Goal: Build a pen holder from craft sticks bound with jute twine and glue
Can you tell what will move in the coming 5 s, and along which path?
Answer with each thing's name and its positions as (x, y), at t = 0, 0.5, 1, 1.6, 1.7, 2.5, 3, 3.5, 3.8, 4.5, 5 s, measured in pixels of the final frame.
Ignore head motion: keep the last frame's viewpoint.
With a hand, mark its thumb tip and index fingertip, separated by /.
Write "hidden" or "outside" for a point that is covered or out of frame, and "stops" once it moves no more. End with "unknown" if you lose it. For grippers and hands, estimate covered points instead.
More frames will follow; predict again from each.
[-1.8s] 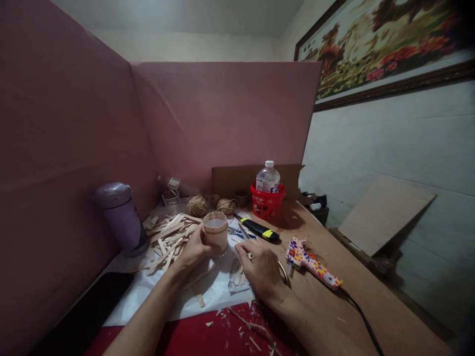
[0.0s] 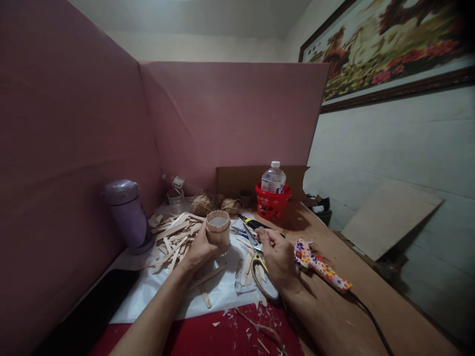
left hand: (227, 248)/(220, 221) (226, 249)/(225, 225) (219, 242)/(219, 219) (188, 230)/(192, 229) (189, 233)/(195, 235) (186, 228)/(191, 225) (188, 220)/(189, 227) (190, 220)/(192, 226) (193, 222)/(193, 224) (191, 221)/(190, 225) (188, 220)/(190, 225)
right hand: (260, 228)/(254, 236) (259, 229)/(253, 235) (257, 231)/(252, 238) (257, 231)/(252, 240) (256, 232)/(251, 240) (254, 234)/(249, 242) (254, 233)/(249, 244) (255, 232)/(250, 240) (254, 232)/(249, 240) (252, 235)/(248, 246) (251, 235)/(246, 246)

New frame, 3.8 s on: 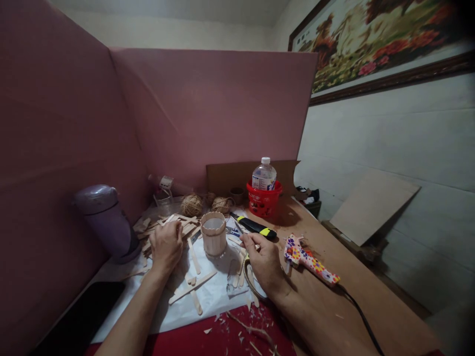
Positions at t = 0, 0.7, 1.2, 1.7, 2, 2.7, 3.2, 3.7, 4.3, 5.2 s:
wooden craft stick: hidden hidden (178, 218) (178, 211) (248, 258) (248, 254) (246, 245) (244, 247) (243, 254) (245, 248)
left hand: (181, 226)/(182, 228) (179, 225)/(179, 229) (175, 225)/(179, 230) (174, 223)/(181, 221) (239, 263)/(245, 257) (238, 261)/(244, 265) (228, 265)/(239, 260) (269, 302)/(262, 314) (236, 255)/(240, 261) (266, 313)/(260, 326)
right hand: (244, 234)/(240, 242) (242, 237)/(238, 248) (241, 238)/(236, 249) (240, 239)/(235, 249) (236, 246)/(242, 255) (244, 237)/(250, 267) (254, 229)/(256, 254) (246, 234)/(250, 257) (241, 241)/(246, 266) (247, 236)/(253, 259)

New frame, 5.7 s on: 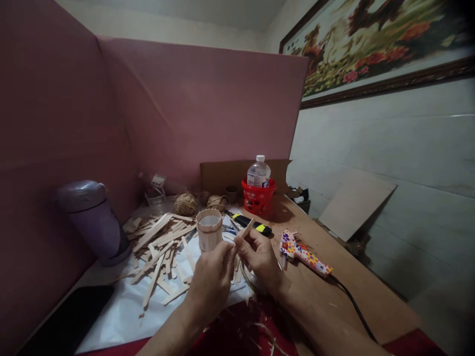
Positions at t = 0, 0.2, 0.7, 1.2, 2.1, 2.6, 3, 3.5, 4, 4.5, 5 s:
wooden craft stick: (242, 237) (238, 237) (235, 235) (236, 239) (236, 238) (234, 236) (237, 239) (235, 237) (238, 241) (231, 235) (234, 239)
left hand: (236, 250)/(236, 264) (231, 249)/(233, 259) (225, 247)/(229, 255) (222, 260)/(231, 265) (228, 251)/(231, 263) (231, 245)/(231, 261) (229, 257)/(232, 267) (233, 245)/(233, 262) (233, 257)/(232, 269) (227, 243)/(231, 256) (233, 247)/(230, 263)
right hand: (237, 236)/(238, 244) (231, 239)/(234, 249) (230, 239)/(230, 249) (232, 247)/(235, 254) (232, 243)/(238, 249) (233, 244)/(234, 249) (235, 249)/(238, 253) (235, 245)/(234, 250) (235, 249)/(238, 252) (234, 242)/(231, 238) (233, 248)/(226, 244)

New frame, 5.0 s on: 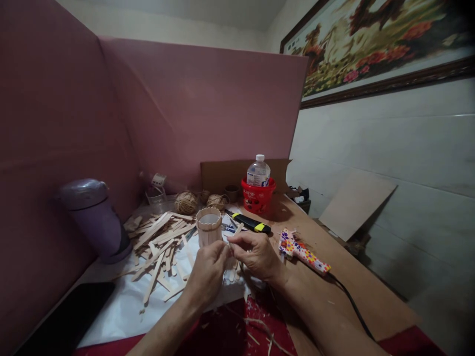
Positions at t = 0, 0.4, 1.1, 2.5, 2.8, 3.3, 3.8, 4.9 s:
wooden craft stick: (233, 237) (233, 240) (232, 238) (232, 238) (233, 236) (234, 233) (219, 223) (234, 239)
left hand: (232, 245)/(229, 261) (232, 244)/(232, 260) (231, 245)/(230, 262) (231, 244)/(228, 262) (230, 241)/(229, 258) (230, 241)/(232, 255) (217, 233)/(220, 245) (233, 241)/(236, 254)
right hand: (233, 246)/(225, 242) (240, 237)/(232, 235) (233, 247)/(230, 252) (234, 246)/(231, 250) (235, 242)/(231, 245) (255, 221)/(251, 221) (240, 339)/(235, 346) (235, 231)/(238, 240)

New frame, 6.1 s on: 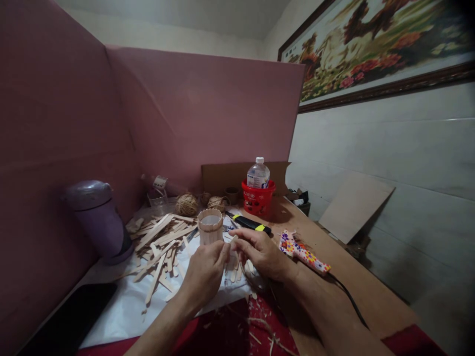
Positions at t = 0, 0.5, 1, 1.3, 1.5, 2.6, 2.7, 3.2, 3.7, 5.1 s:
right hand: (234, 240)/(226, 237) (242, 245)/(233, 248) (238, 240)/(235, 243) (239, 242)/(236, 247) (240, 244)/(236, 247) (234, 237)/(236, 244) (235, 237)/(235, 244) (235, 238)/(238, 245) (236, 235)/(235, 235) (236, 235)/(237, 243)

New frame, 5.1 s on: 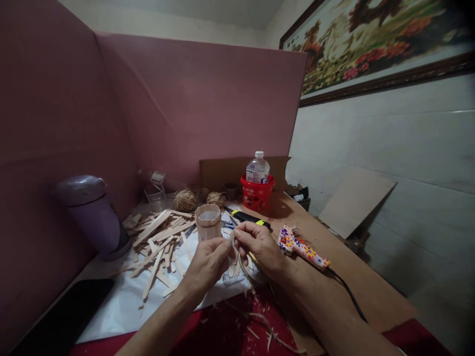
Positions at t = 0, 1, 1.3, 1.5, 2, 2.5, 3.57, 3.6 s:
left hand: (236, 239)/(233, 258) (229, 239)/(231, 257) (233, 245)/(229, 263) (233, 244)/(235, 260) (236, 239)/(238, 250) (234, 240)/(234, 255) stops
right hand: (233, 231)/(235, 238) (233, 240)/(228, 244) (234, 242)/(229, 248) (245, 227)/(241, 230) (235, 228)/(237, 233) (230, 236)/(233, 241) stops

